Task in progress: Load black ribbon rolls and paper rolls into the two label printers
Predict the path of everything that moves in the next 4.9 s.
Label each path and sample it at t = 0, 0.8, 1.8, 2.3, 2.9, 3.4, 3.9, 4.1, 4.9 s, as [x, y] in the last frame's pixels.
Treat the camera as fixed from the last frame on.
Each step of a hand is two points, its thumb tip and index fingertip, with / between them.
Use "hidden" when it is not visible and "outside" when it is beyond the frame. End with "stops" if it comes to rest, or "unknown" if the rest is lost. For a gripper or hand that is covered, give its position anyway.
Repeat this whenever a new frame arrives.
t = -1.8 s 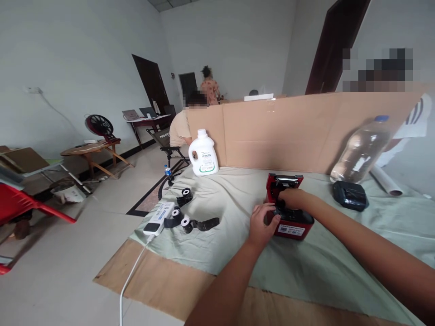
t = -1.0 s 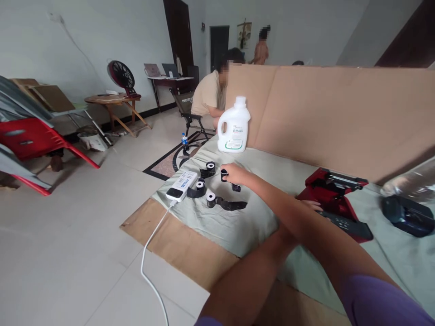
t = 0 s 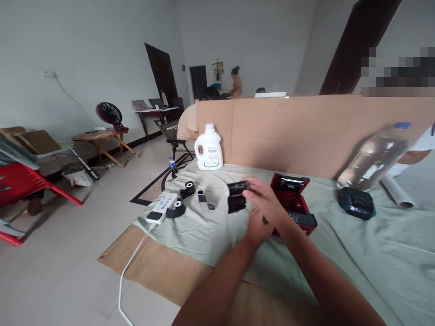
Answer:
black label roll with white core: [236, 189] [283, 189] [292, 192] [290, 200] [295, 207] hidden hidden hidden hidden
right hand: [242, 192]/[239, 184] [286, 185]/[278, 184] [285, 199]/[284, 199] [292, 202]/[286, 202] [305, 181]/[304, 188] [308, 207]/[303, 191] [306, 207]/[298, 196] [305, 208]/[298, 196] [289, 230]/[300, 201]

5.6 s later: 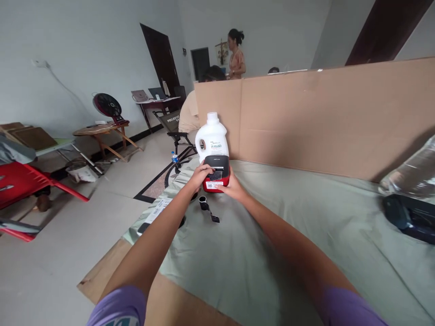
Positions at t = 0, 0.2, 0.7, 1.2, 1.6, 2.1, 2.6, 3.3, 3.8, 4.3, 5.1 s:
small black label printer: [411, 217] [411, 217] [411, 217] [410, 216] [410, 215] [368, 215] [314, 235] [315, 238] [316, 238] [317, 239] [315, 236]
left hand: [213, 172]/[214, 172] [211, 171]/[214, 171] [235, 200]/[237, 204] outside/[356, 288] outside/[354, 287] [346, 298]/[340, 271] [290, 240]/[296, 222] [280, 236]/[292, 223] [275, 238]/[292, 223] [280, 237]/[294, 223] [290, 237]/[300, 221]
right hand: [215, 186]/[223, 163] [220, 185]/[224, 167] [411, 267]/[403, 258] unknown

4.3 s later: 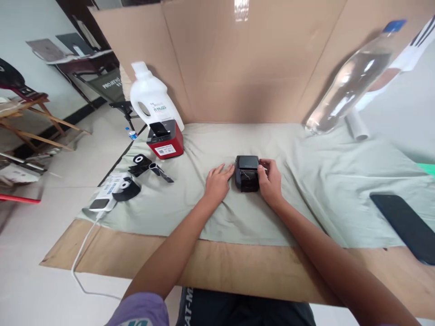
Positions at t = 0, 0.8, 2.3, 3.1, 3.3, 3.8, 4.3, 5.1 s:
thin black ribbon roll: [155, 168] [155, 168] [155, 168] [152, 170] [152, 166] [244, 155] [247, 163] hidden
black roll with long loose tail: hidden hidden [176, 156] [165, 165] [162, 167] stops
left hand: [225, 179]/[236, 167] [231, 177]/[239, 163] [233, 177]/[237, 166] [232, 177]/[239, 162] [232, 177]/[239, 163] [234, 174]/[233, 164] [246, 181]/[246, 171] [249, 186]/[250, 176]
right hand: [260, 165]/[260, 163] [258, 158]/[255, 159] [183, 156]/[180, 151] [150, 171]/[148, 168] [154, 166]/[153, 164] [247, 157]/[252, 154] [255, 160]/[249, 156] [252, 149]/[255, 141]

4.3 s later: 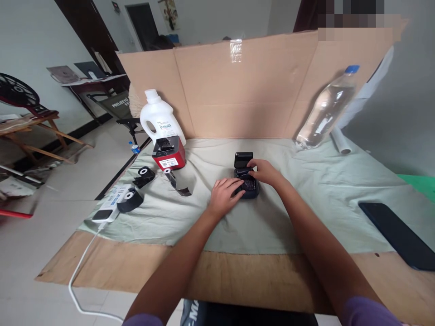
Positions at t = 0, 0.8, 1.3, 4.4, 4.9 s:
small black label printer: [246, 180] [247, 180] [246, 182] [307, 158] [310, 159]
left hand: [244, 190]/[244, 182] [247, 195]/[247, 186] [247, 196]/[247, 188] [184, 164]/[190, 159] [157, 153]/[157, 151]
right hand: [252, 172]/[246, 168] [249, 162]/[251, 154] [251, 172]/[248, 166] [297, 166]/[325, 158] [171, 163]/[176, 144]

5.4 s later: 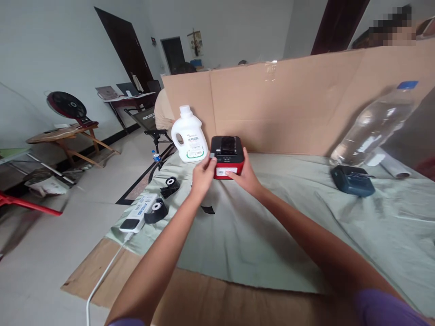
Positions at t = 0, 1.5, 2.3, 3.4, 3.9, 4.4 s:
red and black label printer: [227, 158] [275, 201] [272, 203] [268, 199] [267, 197] [271, 196]
black label roll with white core: hidden hidden hidden [267, 186] [205, 173] [191, 178]
right hand: [225, 174]/[243, 147] [273, 220]/[290, 192] [271, 220]/[291, 190] [268, 188]/[272, 188] [207, 174]/[204, 171] [195, 180]/[189, 177]

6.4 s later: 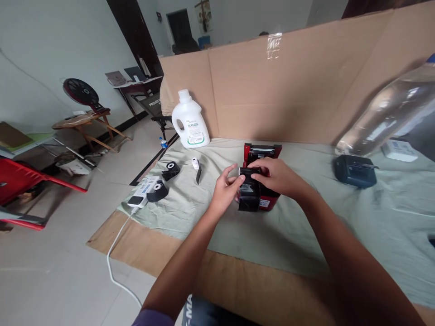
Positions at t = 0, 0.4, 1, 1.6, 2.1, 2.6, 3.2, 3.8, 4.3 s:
black roll with long loose tail: [249, 174] [258, 175] [259, 180] hidden hidden hidden hidden hidden hidden
left hand: [246, 175]/[240, 167] [260, 211]/[262, 189] [250, 200]/[260, 194] [253, 199]/[262, 196] [252, 198]/[261, 192] [246, 190]/[253, 178] [244, 186]/[248, 174] [243, 186]/[248, 178] [243, 185]/[250, 178]
right hand: [255, 174]/[248, 170] [264, 172]/[257, 169] [277, 155]/[280, 160] [278, 172]/[279, 173] [277, 175]/[273, 164] [274, 178]/[271, 163] stops

